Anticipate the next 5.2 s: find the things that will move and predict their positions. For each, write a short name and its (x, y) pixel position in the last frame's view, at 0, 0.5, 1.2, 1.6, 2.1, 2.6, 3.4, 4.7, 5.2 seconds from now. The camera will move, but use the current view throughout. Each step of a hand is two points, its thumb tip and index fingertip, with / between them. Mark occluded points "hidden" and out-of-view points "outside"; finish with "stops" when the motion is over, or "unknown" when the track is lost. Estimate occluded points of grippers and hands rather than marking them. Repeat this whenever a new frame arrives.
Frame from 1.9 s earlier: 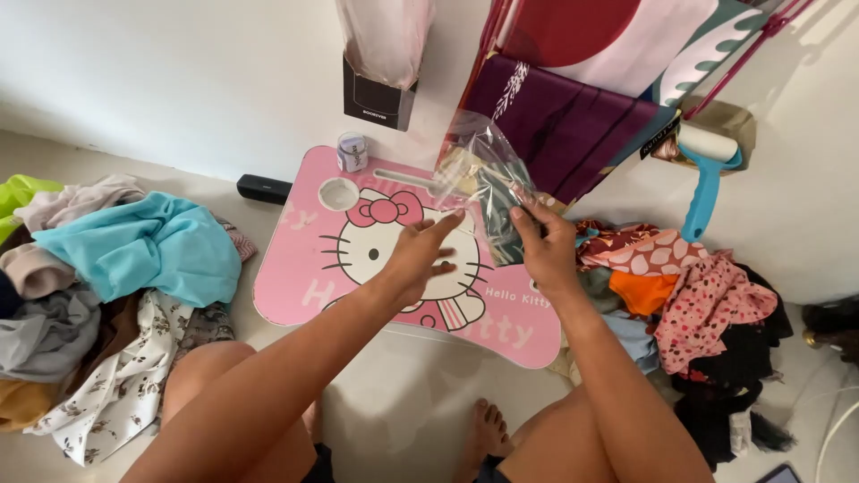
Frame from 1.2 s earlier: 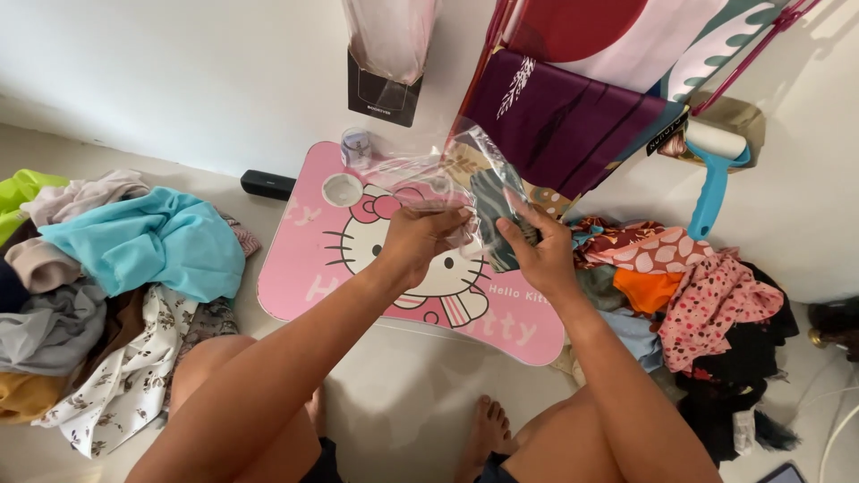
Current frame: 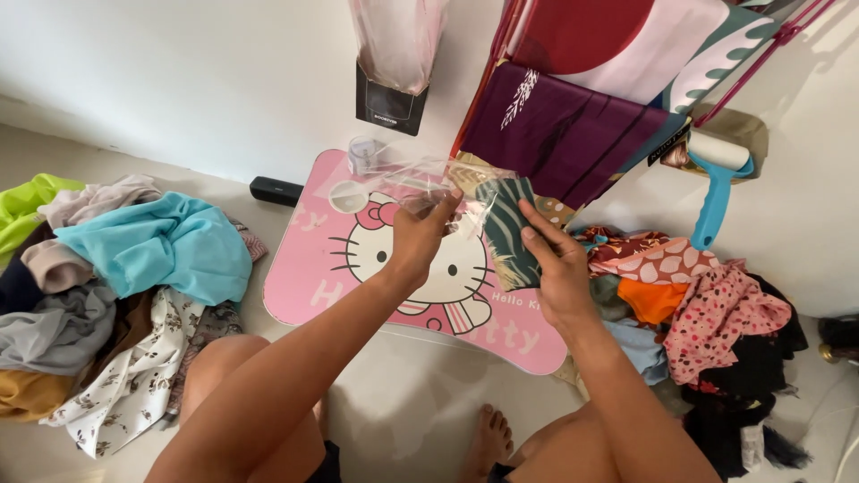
folded dark green leaf-print cloth: (510, 231) (488, 245) (488, 244) (497, 235) (492, 241) (483, 230) (485, 197) (469, 206) (437, 185)
clear plastic bag: (416, 190) (437, 204) (440, 195) (433, 184) (438, 192) (447, 197) (465, 184) (480, 210) (467, 200)
left hand: (460, 193)/(454, 199) (486, 209)/(472, 219) (476, 209)/(474, 222) (466, 187)/(469, 211) (471, 200)/(468, 221) (475, 196)/(468, 201) (496, 191)/(481, 190) (465, 171)/(460, 188) (407, 151)/(422, 157)
right hand: (527, 231)/(527, 201) (488, 251)/(500, 230) (487, 248)/(516, 231) (500, 235)/(526, 225) (494, 244)/(519, 230) (498, 249)/(530, 217) (500, 235)/(584, 185) (487, 251)/(561, 192) (503, 257)/(521, 244)

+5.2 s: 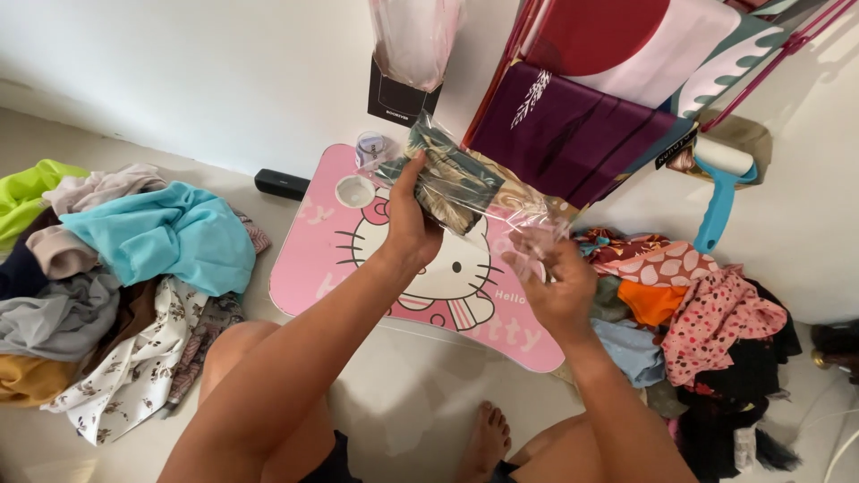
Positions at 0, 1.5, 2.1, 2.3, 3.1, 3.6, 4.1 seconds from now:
folded dark green leaf-print cloth: (447, 181) (479, 210) (485, 220) (493, 216) (479, 215) (477, 216) (486, 224)
clear plastic bag: (476, 196) (501, 237) (504, 243) (505, 243) (498, 246) (492, 250) (496, 255)
left hand: (419, 146)/(432, 153) (477, 169)/(476, 192) (484, 174)/(482, 196) (478, 180)/(483, 199) (467, 170)/(469, 193) (468, 171)/(467, 192) (471, 175)/(479, 197)
right hand: (511, 254)/(529, 241) (478, 264)/(484, 209) (488, 251)/(474, 206) (498, 254)/(469, 208) (468, 263)/(469, 214) (484, 248)/(482, 209) (488, 256)/(471, 213)

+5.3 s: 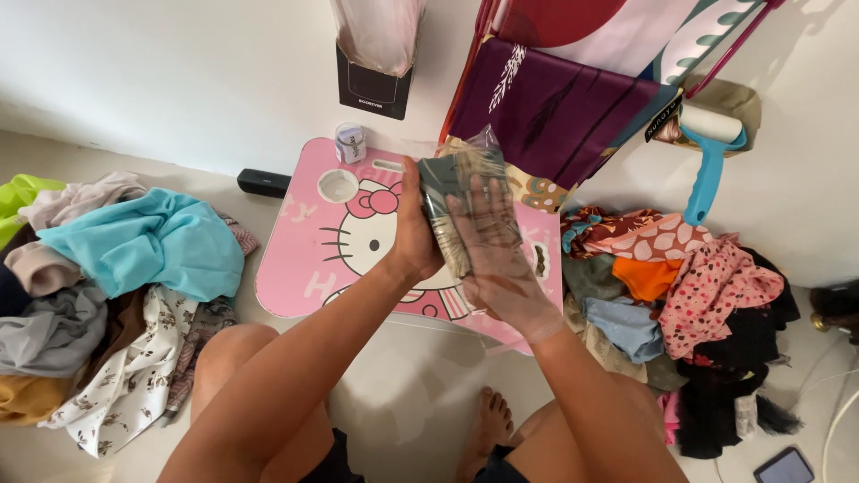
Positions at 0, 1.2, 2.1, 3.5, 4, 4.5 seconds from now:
small white printed label card: hidden hidden (480, 200) (478, 191) (461, 202) (460, 205)
left hand: (399, 153)/(466, 161) (399, 157)/(468, 164) (412, 159)/(463, 170) (406, 154)/(456, 165) (402, 155)/(456, 166) (418, 159)/(466, 169)
right hand: (458, 277)/(448, 195) (474, 239)/(450, 191) (476, 265)/(461, 199) (466, 268)/(464, 203) (465, 279)/(440, 222) (458, 271)/(466, 201)

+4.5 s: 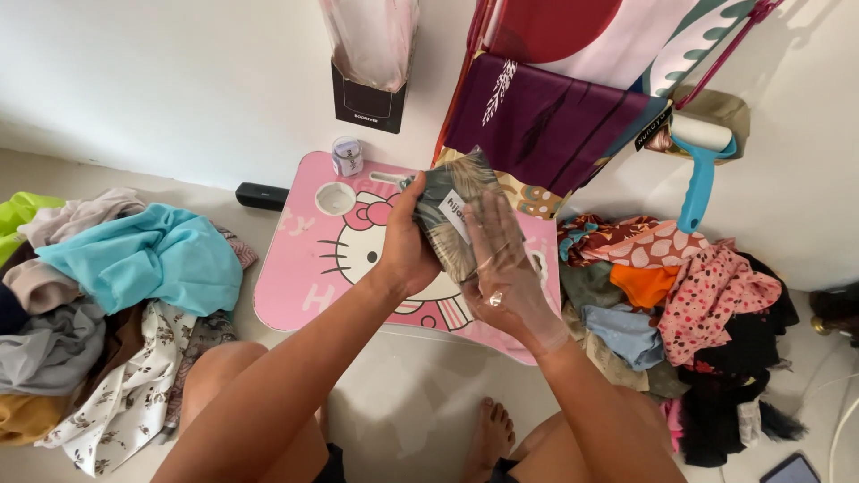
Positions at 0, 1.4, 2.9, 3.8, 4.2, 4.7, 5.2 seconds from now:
folded dark green leaf-print cloth: (463, 215) (462, 206) (467, 230) (466, 185) (493, 188) (499, 230) (485, 221)
clear plastic bag: (486, 250) (489, 241) (507, 241) (511, 168) (531, 174) (538, 187) (510, 159)
left hand: (414, 168)/(461, 177) (392, 126)/(439, 158) (457, 227)/(458, 198) (448, 173)/(440, 166) (481, 198)/(466, 176) (446, 190)/(471, 171) (474, 201)/(473, 183)
right hand: (455, 278)/(462, 209) (483, 258)/(476, 217) (530, 248)/(529, 237) (689, 192)/(640, 177) (543, 195)/(537, 176) (529, 215)/(541, 176) (518, 210)/(533, 198)

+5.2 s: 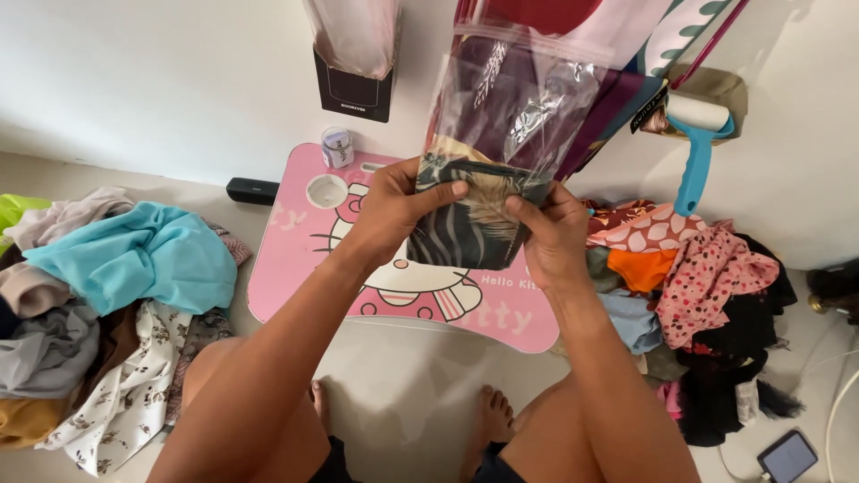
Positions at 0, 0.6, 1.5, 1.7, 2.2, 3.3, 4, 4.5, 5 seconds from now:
folded dark green leaf-print cloth: (475, 215) (470, 217) (464, 216) (453, 236) (436, 264) (432, 264) (432, 270) (438, 278) (452, 250)
clear plastic bag: (499, 150) (490, 149) (475, 153) (456, 190) (437, 244) (433, 248) (434, 246) (437, 258) (449, 229)
left hand: (463, 194)/(461, 175) (461, 174)/(454, 162) (465, 185)/(446, 186) (433, 192)/(425, 207) (426, 254)/(409, 223) (432, 292)/(429, 255) (433, 281)/(428, 255) (413, 261)/(391, 235) (476, 280)/(435, 239)
right hand: (509, 203)/(524, 189) (515, 181)/(520, 201) (501, 185)/(510, 210) (499, 195)/(495, 217) (457, 267)/(468, 240) (437, 288)/(434, 255) (438, 285)/(440, 255) (453, 254)/(467, 242) (456, 230)/(468, 220)

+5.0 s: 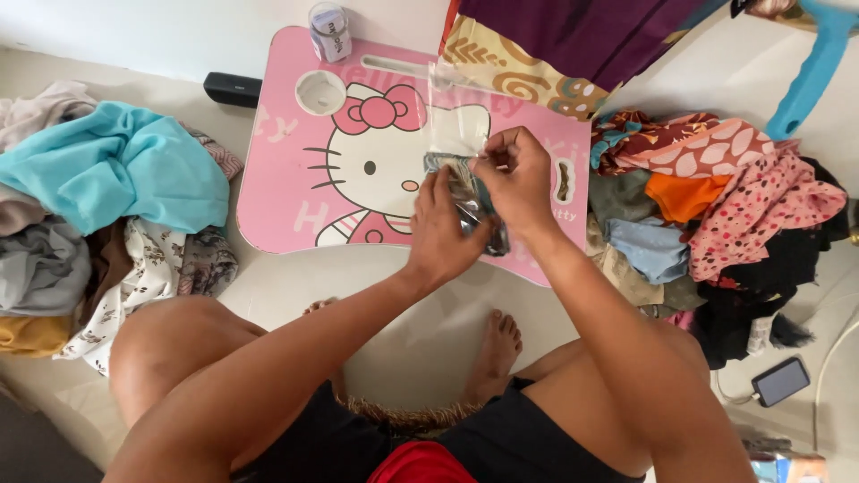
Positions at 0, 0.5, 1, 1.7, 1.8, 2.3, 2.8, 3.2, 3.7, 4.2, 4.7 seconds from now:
folded dark green leaf-print cloth: (468, 199) (472, 183) (425, 183) (423, 192) stops
clear plastic bag: (463, 158) (491, 130) (437, 196) (430, 218) (428, 217) (429, 218) (430, 202) (428, 209) (430, 200) stops
left hand: (493, 223)/(445, 169) (462, 181)/(462, 166) (392, 213)/(412, 178) (388, 238)/(393, 222) (387, 240)/(390, 228) (393, 236)/(388, 236) (390, 235)/(385, 235) (388, 235)/(387, 232) (390, 240)/(393, 229) (386, 228)/(383, 228) (384, 222)/(382, 210)
right hand: (472, 160)/(487, 148) (507, 137)/(541, 100) (476, 239)/(478, 220) (471, 279)/(462, 241) (471, 269)/(464, 239) (465, 252)/(462, 246) (475, 241)/(474, 237) (467, 245)/(466, 247) (462, 249)/(464, 245) (465, 243)/(466, 244) (468, 236)/(482, 232)

